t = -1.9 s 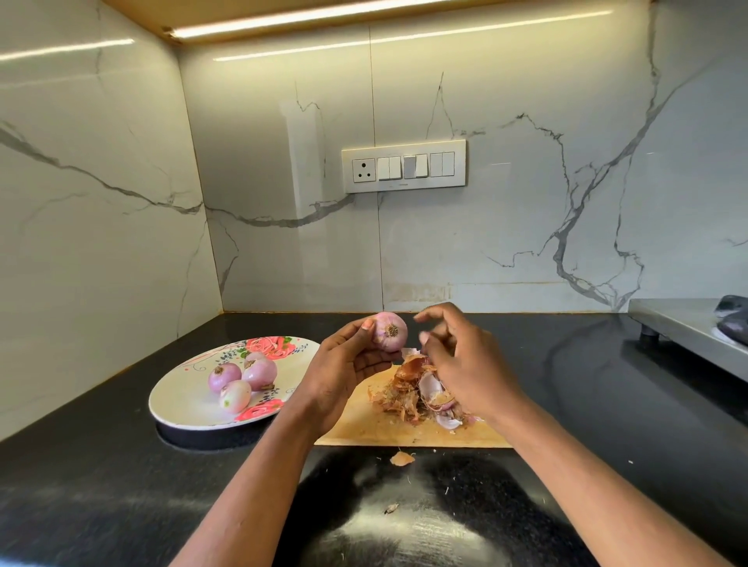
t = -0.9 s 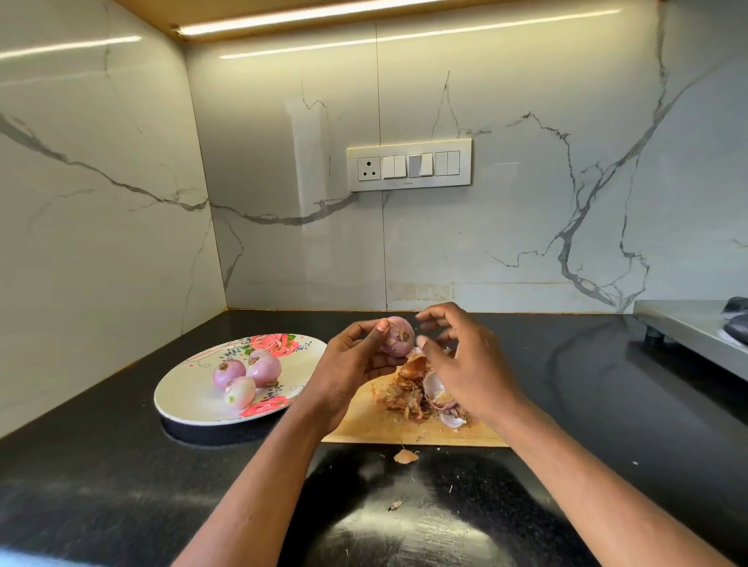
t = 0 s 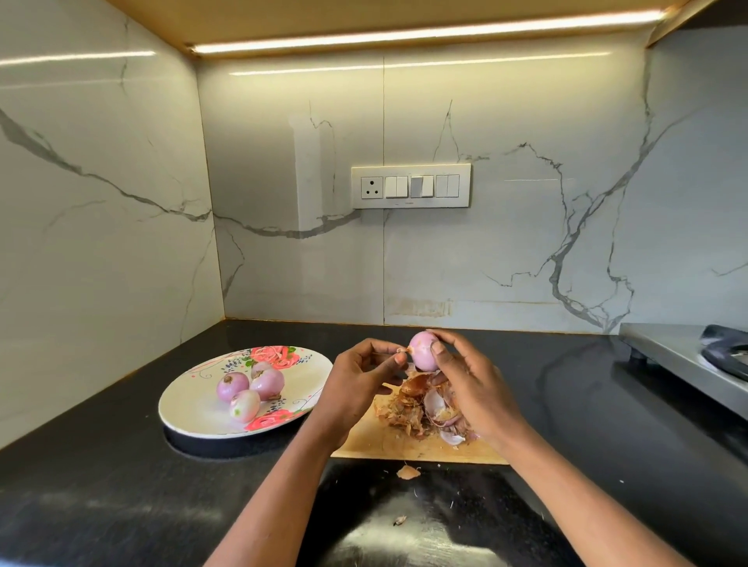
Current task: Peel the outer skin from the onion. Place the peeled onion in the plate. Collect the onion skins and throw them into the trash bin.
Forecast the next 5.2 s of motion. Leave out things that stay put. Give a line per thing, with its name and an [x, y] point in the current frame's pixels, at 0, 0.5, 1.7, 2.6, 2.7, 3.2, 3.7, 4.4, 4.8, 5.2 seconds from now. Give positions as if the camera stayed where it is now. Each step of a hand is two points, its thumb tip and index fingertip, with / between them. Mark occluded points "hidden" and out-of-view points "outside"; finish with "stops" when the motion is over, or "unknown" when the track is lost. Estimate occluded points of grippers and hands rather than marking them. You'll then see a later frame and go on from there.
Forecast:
peeled pink onion: [425, 351] [420, 354] [426, 356] [278, 392] [277, 395] stops
left hand: [402, 356]/[403, 353] [402, 356]/[402, 353] [384, 349]/[389, 352] [251, 378]/[252, 377] [254, 382]/[253, 380] [302, 360]/[306, 356] [412, 371]/[411, 368] [403, 365]/[402, 361] [377, 354]/[393, 362] [359, 352]/[383, 362]
right hand: [437, 344]/[423, 333] [425, 350]/[420, 340] [411, 380]/[433, 347] [266, 411]/[265, 380] [263, 410]/[266, 380] [310, 369]/[316, 355] [441, 368]/[443, 368] [446, 364]/[442, 360] [441, 345]/[434, 351] [378, 418]/[394, 366]

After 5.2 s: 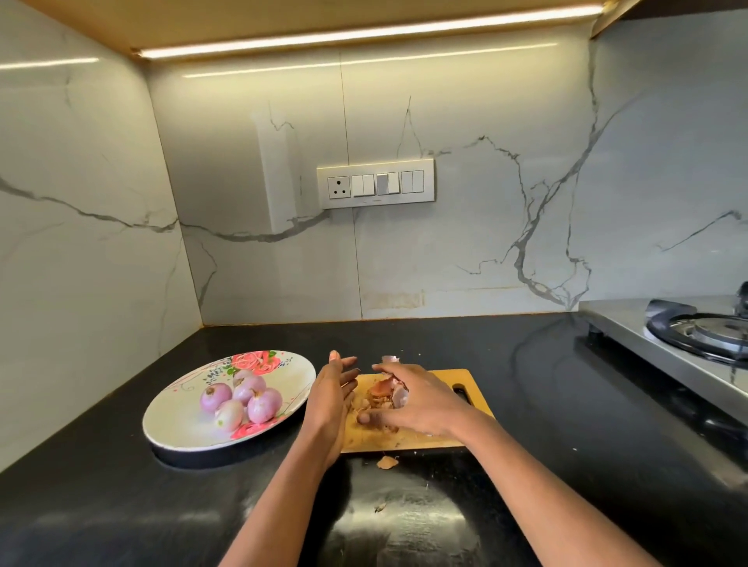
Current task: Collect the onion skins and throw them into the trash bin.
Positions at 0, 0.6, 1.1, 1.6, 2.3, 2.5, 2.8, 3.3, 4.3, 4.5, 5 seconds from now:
pile of onion skins: [387, 400] [398, 405] [387, 400] [382, 396] [354, 389] [359, 388] [350, 375] outside outside outside outside
left hand: [336, 354]/[360, 360] [355, 359]/[364, 362] [352, 382]/[352, 367] [348, 382]/[348, 367] [298, 392]/[299, 374] [300, 399]/[301, 382] [300, 395]/[302, 379] outside outside outside outside
right hand: [357, 416]/[371, 363] [387, 360]/[390, 344] [361, 407]/[366, 383] [372, 398]/[370, 385] [344, 390]/[347, 377] [348, 390]/[354, 382] [337, 377]/[343, 369] outside/[2, 482] outside outside outside

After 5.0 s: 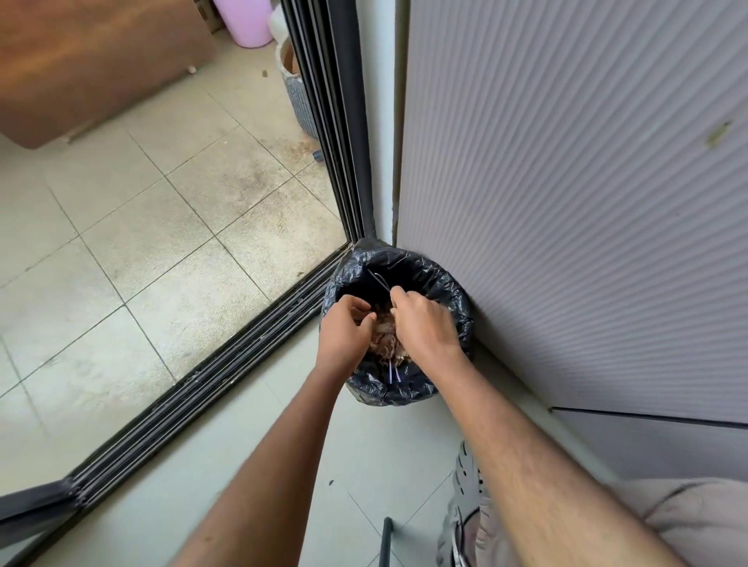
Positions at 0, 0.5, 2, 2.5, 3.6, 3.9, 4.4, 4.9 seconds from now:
left hand: [369, 313]/[368, 308] [362, 316]/[365, 286] unknown

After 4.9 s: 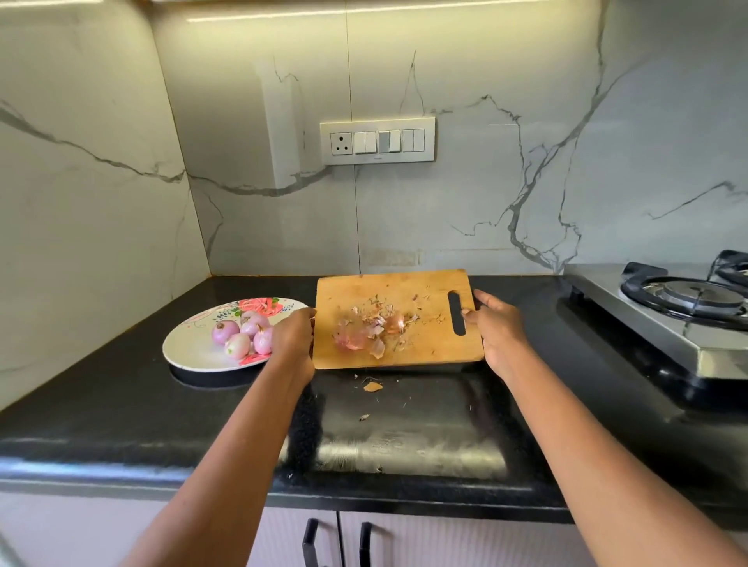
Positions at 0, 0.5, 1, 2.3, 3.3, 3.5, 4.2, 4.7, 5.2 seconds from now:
wooden cutting board: [396, 319] [391, 296] [393, 301] [500, 326] [529, 359] [530, 360] [546, 354] stops
small onion skin scraps: [372, 332] [366, 360] [366, 360] [366, 360] [366, 360] [366, 360] [366, 360] [361, 360] [323, 373]
left hand: [315, 315]/[321, 317] [308, 302]/[312, 287] [311, 309]/[312, 292] [420, 309]/[430, 310] [479, 356]/[473, 350] [493, 356]/[486, 343] [503, 347]/[490, 327] [325, 320]/[341, 333] [261, 333]/[280, 333]
right hand: [465, 317]/[472, 294] [463, 291]/[471, 272] [463, 297]/[471, 280] [564, 311]/[560, 297] [522, 311]/[512, 306] [515, 316]/[516, 313] [512, 319]/[513, 307] [381, 325]/[378, 345] [315, 334]/[303, 368]

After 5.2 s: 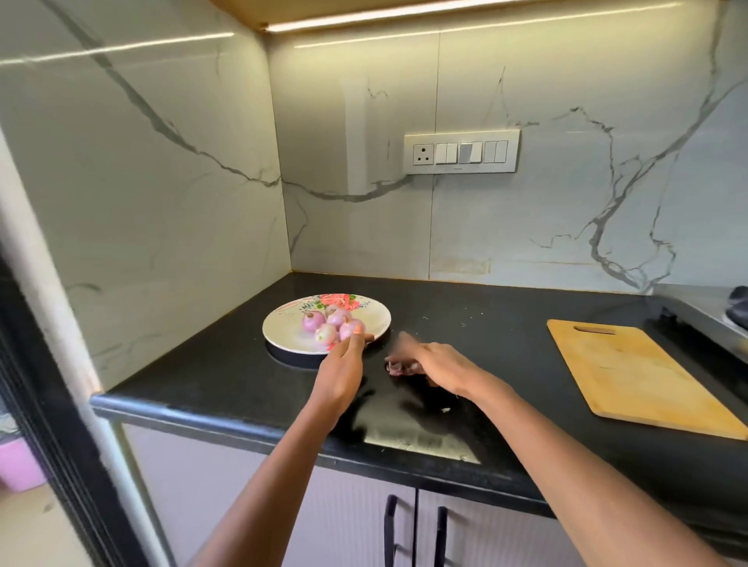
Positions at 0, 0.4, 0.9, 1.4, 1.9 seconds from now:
small onion skin scraps: [403, 367] [406, 383] [416, 389] stops
left hand: [355, 324]/[367, 327] [355, 330]/[377, 340] [393, 309]/[417, 328] [393, 296]/[413, 312] [389, 332]/[389, 327]
right hand: [401, 330]/[385, 361] [408, 334]/[385, 364] [445, 316]/[422, 344] [447, 293]/[442, 308] [430, 327]/[420, 327]

